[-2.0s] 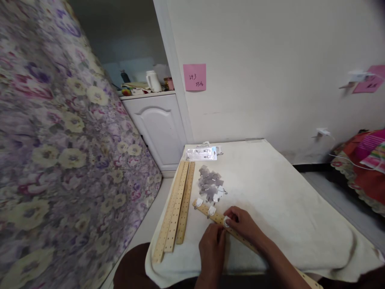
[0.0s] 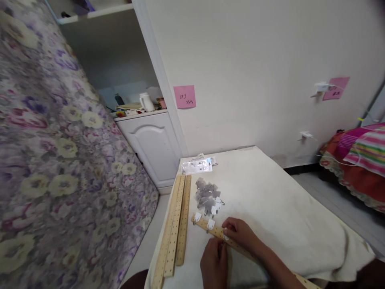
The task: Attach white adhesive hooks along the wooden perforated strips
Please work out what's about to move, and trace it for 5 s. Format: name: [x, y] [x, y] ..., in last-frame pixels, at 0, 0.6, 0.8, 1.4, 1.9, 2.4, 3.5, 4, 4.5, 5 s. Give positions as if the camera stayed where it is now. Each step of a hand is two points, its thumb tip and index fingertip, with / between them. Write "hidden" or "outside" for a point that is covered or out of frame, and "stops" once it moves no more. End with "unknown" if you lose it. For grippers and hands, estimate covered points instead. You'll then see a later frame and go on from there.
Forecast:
white adhesive hook: [218, 201] [218, 201] [218, 201] [218, 201] [218, 201] [218, 201] [218, 201] [218, 201] [217, 203] [229, 208]
left hand: [223, 245]/[225, 246] [224, 246]/[225, 246] [223, 248]/[224, 245] [220, 252]/[223, 246] [221, 252]/[221, 245] [218, 250]/[217, 242] [219, 246]/[219, 243] [218, 249]/[217, 242] [214, 245]/[214, 243] [214, 244]/[215, 241]
right hand: [227, 234]/[224, 232] [239, 239]/[239, 236] [248, 254]/[247, 245] [251, 257]/[249, 251] [248, 256]/[246, 251] [246, 256]/[245, 252] [235, 236]/[231, 236] [234, 221]/[232, 220] [221, 201]/[222, 202] [231, 208]/[229, 207]

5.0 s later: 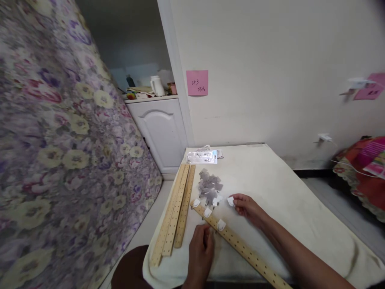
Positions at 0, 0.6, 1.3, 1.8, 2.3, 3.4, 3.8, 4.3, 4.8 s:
white adhesive hook: [231, 201] [242, 237] [240, 240] stops
left hand: [212, 232]/[213, 230] [235, 256]/[237, 255] [238, 253]/[239, 254] [238, 252]/[239, 251] [237, 253]/[239, 251] [237, 253]/[239, 252] stops
right hand: [233, 201]/[230, 200] [241, 233]/[244, 234] [242, 237]/[238, 235] [245, 242]/[236, 236] [245, 243]/[237, 238] [246, 244]/[239, 239] [242, 242]/[239, 239] [241, 242]/[239, 240] [241, 241]/[237, 237]

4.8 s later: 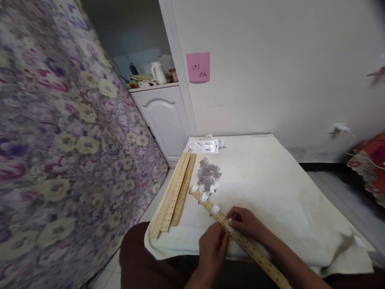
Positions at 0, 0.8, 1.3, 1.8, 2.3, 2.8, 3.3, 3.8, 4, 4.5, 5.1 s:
white adhesive hook: [213, 189] [213, 189] [216, 191] [241, 205] [257, 212] [244, 226] [244, 234] [252, 247] [251, 242] stops
left hand: [226, 234]/[227, 236] [217, 235]/[221, 238] [216, 236]/[222, 235] [219, 234]/[223, 236] [219, 230]/[221, 233] [245, 229]/[246, 228] [246, 234]/[248, 240] [242, 247]/[245, 257] [242, 252]/[243, 258] [245, 261]/[250, 254] [247, 257]/[251, 257]
right hand: [232, 225]/[229, 221] [222, 192]/[221, 192] [216, 192]/[217, 191] [244, 206]/[246, 208] [259, 211]/[259, 212] [252, 236]/[255, 234] [252, 227]/[251, 229] [252, 243]/[256, 243] [250, 238]/[253, 238] [252, 237]/[254, 239] [254, 237]/[254, 239]

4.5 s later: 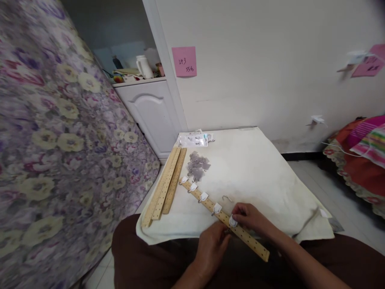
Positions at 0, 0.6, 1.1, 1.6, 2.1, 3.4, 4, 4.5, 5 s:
right hand: [234, 218]/[235, 218] [236, 217]/[236, 219] [235, 218]/[234, 220] [235, 219]/[234, 220] [235, 221]/[235, 221] [235, 222]/[235, 220] [235, 221]/[235, 220] [235, 218]/[236, 219] [253, 227]/[258, 235]

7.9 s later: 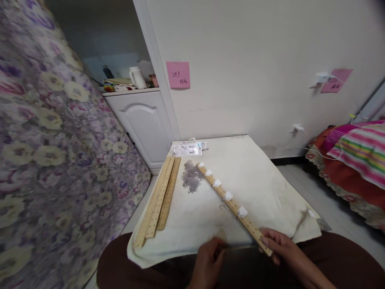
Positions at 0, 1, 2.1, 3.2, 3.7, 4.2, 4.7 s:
perforated wooden strip with hooks: [228, 199] [236, 190] [235, 192] stops
white adhesive hook: [217, 183] [231, 176] stops
white adhesive hook: [229, 196] [237, 188] stops
white adhesive hook: [242, 212] [246, 203] [242, 205] stops
white adhesive hook: [224, 208] [224, 208] [225, 204] [239, 228] [250, 226] stops
left hand: [223, 252]/[227, 252] [222, 248]/[225, 248] [223, 205]/[227, 206] [241, 230]/[237, 235] [240, 219]/[242, 222] [242, 230]/[246, 227] [242, 228]/[245, 226]
right hand: [260, 238]/[258, 244] [256, 229]/[257, 238] [259, 234]/[257, 242] [262, 230]/[261, 231] [252, 220]/[254, 223] [250, 219]/[250, 222] [250, 221]/[250, 223]

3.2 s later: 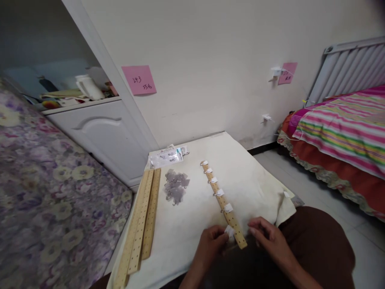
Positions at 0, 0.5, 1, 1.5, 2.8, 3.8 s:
white adhesive hook: [229, 232] [239, 226] [237, 226] [237, 226] stops
left hand: [230, 234]/[228, 241] [228, 223]/[231, 225] [232, 233]/[235, 229] [232, 231]/[234, 227] [233, 237]/[233, 229] [242, 251]/[235, 228]
right hand: [249, 228]/[249, 229] [239, 221]/[242, 222] [237, 219]/[239, 222] [238, 221]/[238, 223] [240, 226]/[237, 223] [240, 227]/[237, 224]

